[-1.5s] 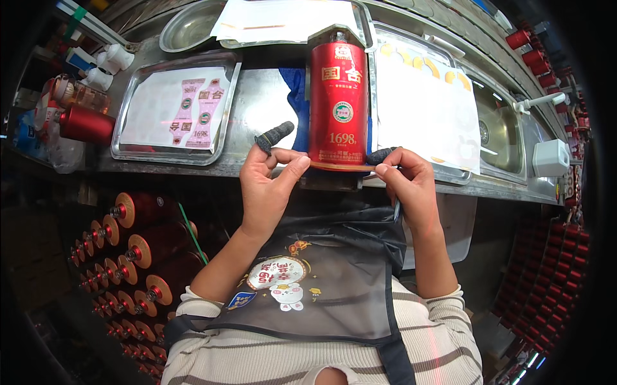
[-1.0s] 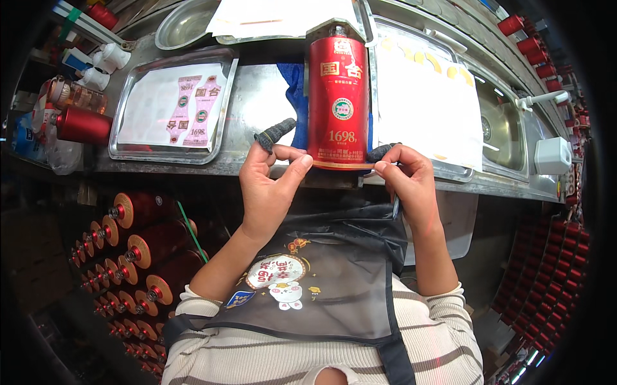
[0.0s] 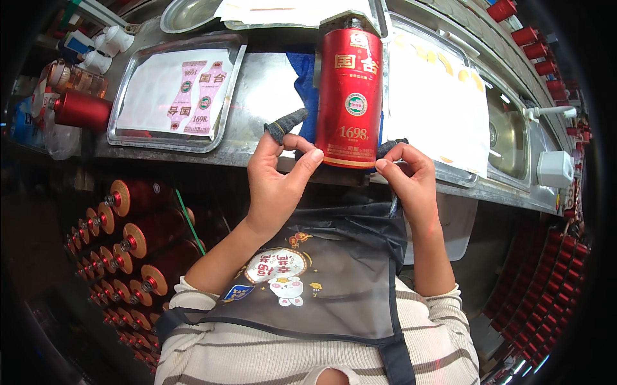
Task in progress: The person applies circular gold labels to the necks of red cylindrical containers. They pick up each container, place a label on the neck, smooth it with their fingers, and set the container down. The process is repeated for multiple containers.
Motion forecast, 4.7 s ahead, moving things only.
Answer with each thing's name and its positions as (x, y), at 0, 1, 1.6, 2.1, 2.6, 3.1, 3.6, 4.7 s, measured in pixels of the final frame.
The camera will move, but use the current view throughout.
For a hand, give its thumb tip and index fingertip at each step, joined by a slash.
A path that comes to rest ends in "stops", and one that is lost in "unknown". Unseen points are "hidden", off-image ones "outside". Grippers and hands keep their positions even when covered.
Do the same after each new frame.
small dark scraper card: (393, 205) (397, 206) (395, 204) (408, 210) (403, 205) (393, 207) (396, 208) (399, 208)
left hand: (315, 153)/(306, 126) (330, 181)/(311, 182) (357, 190)/(341, 181) (328, 176)/(323, 142) (325, 182)/(340, 158) (332, 167)/(329, 129) (331, 178)/(344, 161) (354, 174)/(361, 162)
right hand: (379, 162)/(384, 169) (375, 155)/(388, 145) (377, 154)/(381, 142) (381, 166)/(385, 170) (380, 162)/(383, 168) (372, 161)/(372, 164) (375, 160)/(375, 164) (378, 162)/(379, 166)

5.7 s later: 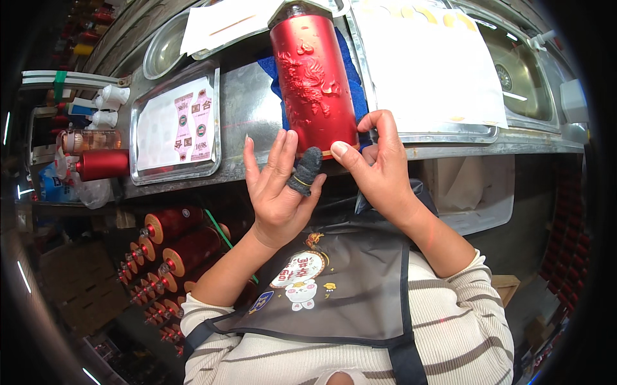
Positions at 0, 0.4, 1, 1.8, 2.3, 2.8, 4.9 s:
red bottle with printed gold lettering: (314, 83) (309, 83) (305, 91) (305, 89) (321, 63) (330, 76) outside
thin gold strip label: (327, 154) (347, 149) (337, 155) hidden hidden (331, 145) hidden
left hand: (311, 176)/(312, 151) (326, 156)/(332, 127) (312, 178)/(298, 157) (321, 174)/(315, 160) (343, 156)/(332, 143) (338, 148)/(298, 105) unknown
right hand: (333, 147)/(361, 134) (357, 144)/(359, 133) (325, 150)/(353, 118) (344, 147)/(351, 123) (386, 152)/(383, 137) (368, 174)/(364, 160) (238, 218)/(145, 225)

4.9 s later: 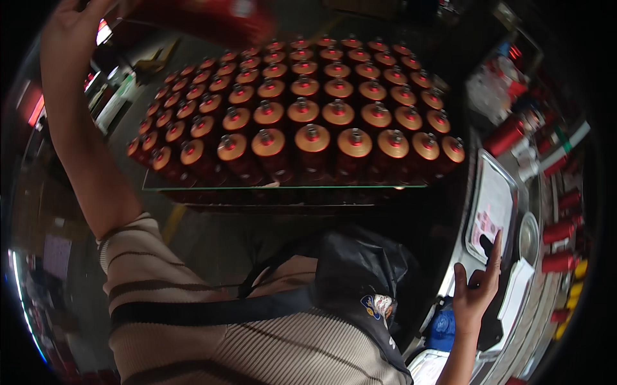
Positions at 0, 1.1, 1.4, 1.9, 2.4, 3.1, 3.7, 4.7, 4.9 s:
red bottle with printed gold lettering: (202, 17) (153, 179) (154, 180) hidden hidden hidden hidden hidden hidden
plain red bottle: hidden hidden hidden hidden (560, 232) (554, 268) (562, 240) (511, 152) (513, 153)
plain red bottle: hidden hidden hidden hidden (558, 262) (558, 262) (554, 314) (514, 310) (513, 295)
small dark scraper card: hidden hidden hidden hidden hidden (527, 323) (522, 341) (476, 364) (482, 340)
left hand: outside (139, 161)/(133, 165) (125, 151)/(115, 153) (136, 145)/(130, 146) (198, 24)/(193, 16) (546, 274)/(563, 252) (563, 243)/(569, 220) (523, 150)/(518, 119) (536, 182)/(534, 159)
right hand: (460, 269)/(500, 236) (470, 253)/(486, 227) (473, 237)/(486, 207) (463, 263)/(485, 244) (509, 299)/(521, 299) (545, 301)/(551, 324) (538, 324)/(538, 341) (500, 337)/(504, 348) (508, 310)/(506, 320)

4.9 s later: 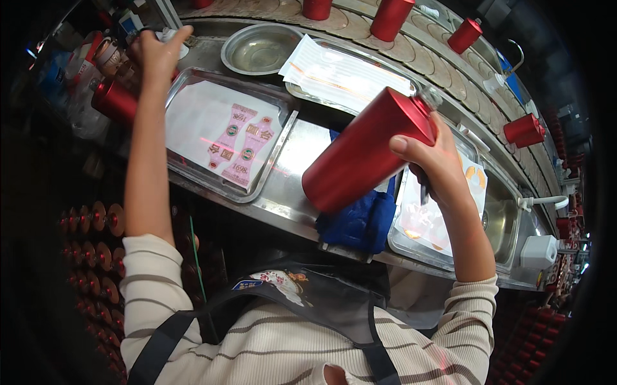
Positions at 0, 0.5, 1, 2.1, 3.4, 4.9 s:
plain red bottle: (367, 151) (332, 162) (312, 158) (303, 160) (331, 164) (323, 165)
translucent white cover sheet: (429, 214) (429, 214) (429, 214) (432, 202) (467, 207) hidden
small dark scraper card: (424, 191) (426, 230) (425, 254) (479, 219) (508, 253) (461, 275)
left hand: (189, 28)/(161, 29) (338, 194)/(309, 130) (314, 198)/(289, 141) (302, 196)/(292, 157) (314, 193)/(297, 137) (298, 189)/(286, 146)
right hand: (391, 142)/(399, 111) (317, 188)/(342, 119) (424, 214)/(431, 201) (477, 193)/(476, 187) (523, 214)/(523, 215) (468, 247)/(469, 248)

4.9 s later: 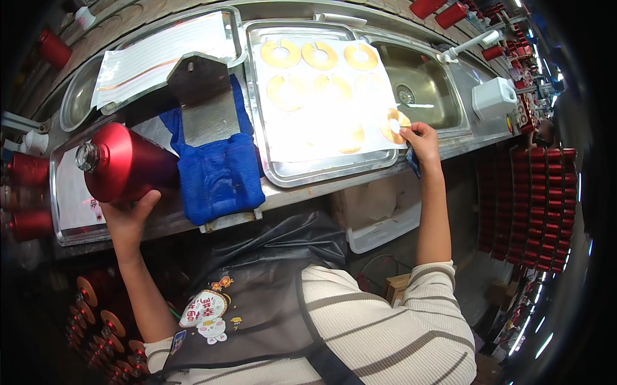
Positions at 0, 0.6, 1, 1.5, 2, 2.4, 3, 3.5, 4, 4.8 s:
plain red bottle: (130, 166) (117, 167) (83, 200) (83, 200) (83, 200) (91, 182) (101, 170) (119, 167) (123, 165) (129, 159)
gold ring label: (394, 126) (366, 106) (190, 162) (120, 159) (144, 145) (127, 153) (112, 160) (320, 20) (405, 96) (252, 120)
small dark scraper card: (414, 162) (393, 166) (260, 248) (224, 192) (200, 150) (188, 199) (160, 194) (360, 70) (412, 118) (322, 193)
left hand: (155, 192)/(125, 163) (171, 186)/(128, 149) (130, 215)/(101, 201) (100, 194)/(82, 188) (93, 174)/(80, 165) (112, 177)/(97, 142) (132, 187)/(97, 143) (133, 205)/(89, 161) (128, 201)/(83, 157) (233, 135)/(213, 119)
right hand: (402, 130)/(404, 130) (371, 112)/(365, 101) (194, 182)/(194, 138) (130, 162)/(116, 86) (150, 112)/(149, 72) (140, 162)/(140, 82) (117, 145)/(106, 96) (339, 20)/outside (409, 103)/(412, 102) (279, 108)/(265, 85)

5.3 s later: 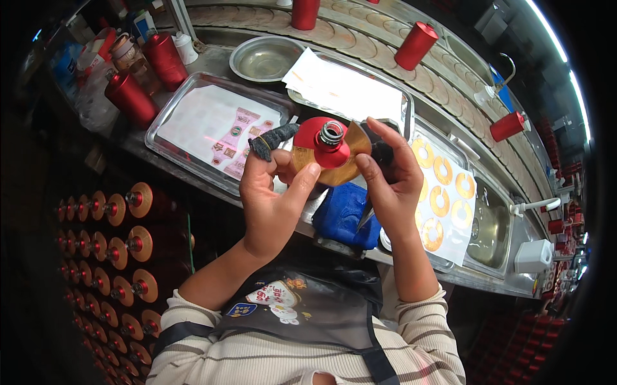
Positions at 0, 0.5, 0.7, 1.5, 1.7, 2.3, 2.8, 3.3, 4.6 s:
plain red bottle: (320, 152) (326, 152) (328, 152) (328, 152) (328, 152) (325, 154) (322, 154) (307, 142) (319, 160)
gold ring label: (338, 164) (337, 159) (338, 159) (335, 157) (334, 155) (330, 157) (329, 158) (312, 138) (323, 160)
small dark scraper card: (365, 216) (362, 206) (362, 201) (359, 211) (359, 211) (360, 210) hidden hidden hidden
left hand: (316, 165)/(298, 156) (315, 154)/(304, 118) (318, 159)/(304, 119) (317, 159)/(305, 120) (316, 160)/(303, 119) (314, 161)/(303, 118) (315, 186)/(304, 154) (270, 163)/(263, 127) (327, 190)/(312, 124)
right hand: (358, 160)/(370, 123) (352, 154)/(363, 114) (354, 155)/(371, 116) (339, 162)/(365, 111) (346, 154)/(366, 111) (343, 156)/(363, 110) (342, 159)/(357, 111) (319, 148)/(344, 102) (342, 152)/(354, 105)

